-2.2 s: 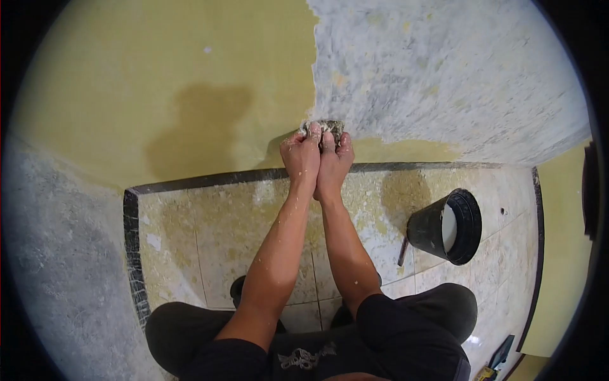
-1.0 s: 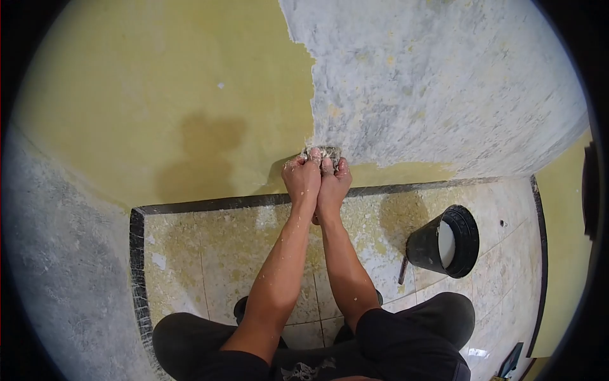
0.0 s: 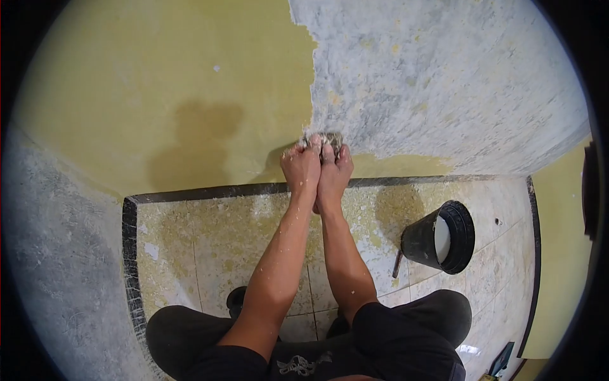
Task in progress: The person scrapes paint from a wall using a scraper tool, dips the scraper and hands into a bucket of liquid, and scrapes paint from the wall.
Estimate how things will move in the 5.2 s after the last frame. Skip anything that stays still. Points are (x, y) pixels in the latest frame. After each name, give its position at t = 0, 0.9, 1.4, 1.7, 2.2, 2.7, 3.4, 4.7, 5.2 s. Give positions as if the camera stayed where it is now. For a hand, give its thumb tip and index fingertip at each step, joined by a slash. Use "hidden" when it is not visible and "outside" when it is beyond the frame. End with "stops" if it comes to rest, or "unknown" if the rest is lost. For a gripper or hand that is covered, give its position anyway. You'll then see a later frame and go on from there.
metal paint scraper with wooden handle: (324, 150) (313, 165) (305, 145) (322, 172) (328, 159) (329, 165) stops
left hand: (314, 139)/(312, 151) (305, 155)/(305, 168) (297, 134)/(295, 142) (316, 161)/(314, 173) (320, 153)/(318, 160) (322, 156)/(322, 166) (326, 151)/(324, 164) (325, 154)/(321, 160) (326, 160)/(323, 166)
right hand: (328, 146)/(327, 149) (318, 164)/(317, 168) (311, 141)/(311, 144) (324, 171)/(324, 170) (332, 157)/(332, 161) (333, 163)/(333, 166) (335, 160)/(333, 163) (334, 163)/(333, 166) (337, 166)/(336, 169)

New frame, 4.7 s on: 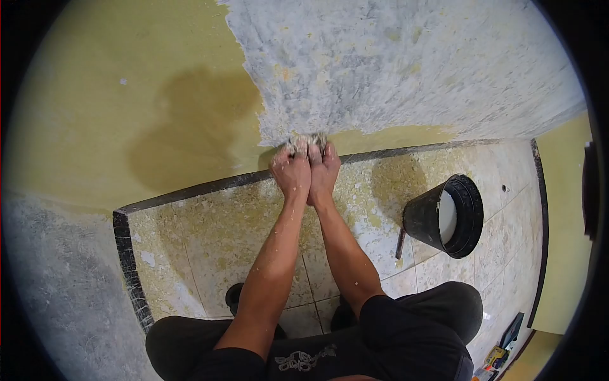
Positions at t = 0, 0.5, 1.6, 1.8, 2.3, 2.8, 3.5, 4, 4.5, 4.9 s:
left hand: (299, 137)/(297, 144) (303, 142)/(301, 149) (297, 137)/(295, 145) (297, 144)/(295, 152) (294, 147)/(293, 154) (297, 147)/(297, 156) (302, 152)/(299, 159) (298, 147)/(298, 152) (298, 147)/(294, 155) (295, 142)/(292, 148)
right hand: (313, 146)/(313, 148) (316, 148)/(316, 152) (311, 139)/(311, 143) (311, 147)/(311, 153) (308, 152)/(309, 159) (309, 151)/(307, 154) (305, 152)/(301, 155) (309, 148)/(307, 152) (308, 150)/(308, 153) (309, 146)/(307, 148)

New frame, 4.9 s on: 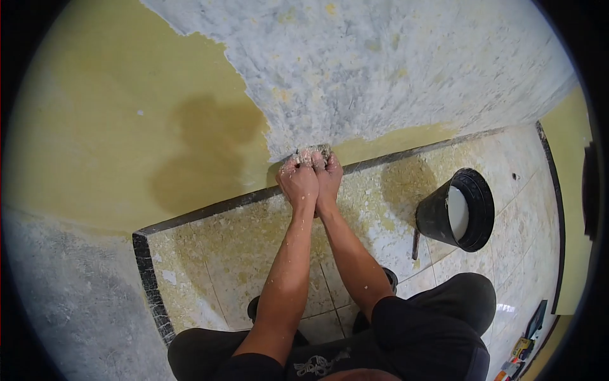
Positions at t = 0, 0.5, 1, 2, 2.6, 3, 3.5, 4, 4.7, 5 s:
metal paint scraper with wooden handle: (314, 160) (315, 163) (313, 159) (300, 162) (300, 153) (309, 153) (310, 152) (454, 174) (469, 203) (467, 196)
left hand: (302, 156)/(300, 161) (303, 157)/(305, 162) (299, 153)/(300, 160) (287, 154)/(289, 160) (286, 145)/(289, 154) (293, 143)/(296, 152) (296, 143)/(296, 153) (422, 175)/(424, 175) (461, 217)/(461, 213) (450, 222)/(449, 215)
right hand: (315, 158)/(314, 160) (315, 157)/(314, 160) (316, 155)/(315, 160) (304, 155)/(307, 161) (302, 150)/(305, 154) (313, 146)/(314, 153) (312, 147)/(312, 152) (461, 186)/(461, 182) (467, 213)/(466, 209) (470, 205)/(470, 199)

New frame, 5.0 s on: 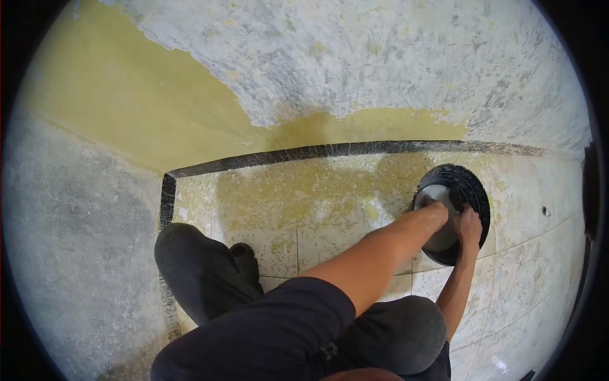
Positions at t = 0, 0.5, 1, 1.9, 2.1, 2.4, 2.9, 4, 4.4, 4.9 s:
metal paint scraper with wooden handle: (460, 202) (469, 202) (483, 222) (219, 56) (210, 77) (253, 106) (261, 113) stops
left hand: (437, 229)/(439, 221) (435, 221)/(436, 219) (431, 231)/(428, 226) (303, 84)/(322, 72) (251, 94)/(274, 75) (244, 111)/(269, 102) (248, 114)/(279, 115) (238, 110)/(267, 128) (241, 112)/(269, 127) (243, 111)/(272, 128)
right hand: (460, 213)/(464, 207) (467, 213)/(475, 204) (476, 231)/(483, 226) (210, 50)/(220, 55) (199, 72)/(213, 79) (241, 96)/(248, 98) (249, 105)/(254, 109) (249, 109)/(254, 113) stops

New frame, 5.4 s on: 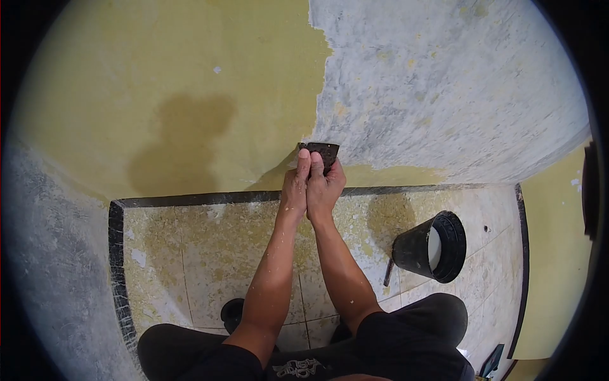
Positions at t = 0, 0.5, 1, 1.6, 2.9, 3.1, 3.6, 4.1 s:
metal paint scraper with wooden handle: (319, 161) (322, 156) (320, 144) (325, 154) (323, 152) (324, 144) (326, 153) (326, 148)
left hand: (302, 149)/(318, 169) (305, 146)/(319, 170) (302, 132)/(323, 156) (307, 143)/(325, 162) (309, 139)/(319, 163) (308, 133)/(323, 157) (310, 142)/(324, 161) (309, 136)/(324, 155)
right hand: (316, 153)/(313, 156) (320, 147)/(317, 154) (319, 134)/(317, 141) (324, 146)/(322, 154) (323, 145)/(319, 151) (322, 138)/(317, 145) (323, 148)/(319, 153) (323, 141)/(319, 147)

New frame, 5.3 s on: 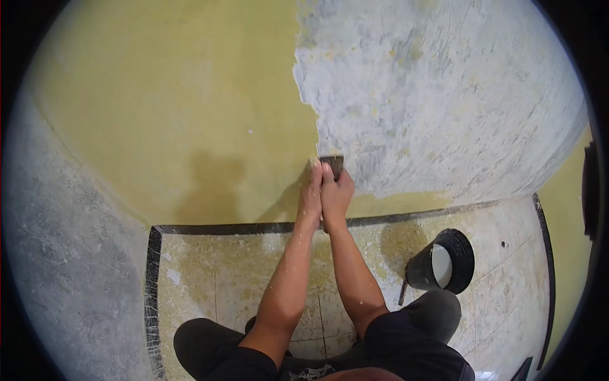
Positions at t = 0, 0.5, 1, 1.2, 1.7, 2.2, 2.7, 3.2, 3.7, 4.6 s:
metal paint scraper with wooden handle: (329, 170) (328, 175) (332, 175) (328, 161) (329, 174) (331, 165) (332, 179) (331, 178) (325, 203) (318, 198)
left hand: (320, 165)/(328, 176) (316, 168)/(329, 180) (316, 167)/(331, 183) (310, 155)/(330, 170) (316, 166)/(328, 180) (307, 156)/(321, 165) (316, 171)/(333, 190) (316, 172)/(331, 189) (313, 197)/(323, 214) (305, 191)/(322, 203)
right hand: (327, 169)/(328, 175) (326, 170)/(324, 176) (328, 171)/(326, 177) (324, 161)/(325, 167) (326, 170)/(324, 177) (326, 157)/(323, 163) (328, 173)/(326, 180) (327, 174)/(326, 182) (322, 199)/(322, 206) (316, 192)/(314, 196)

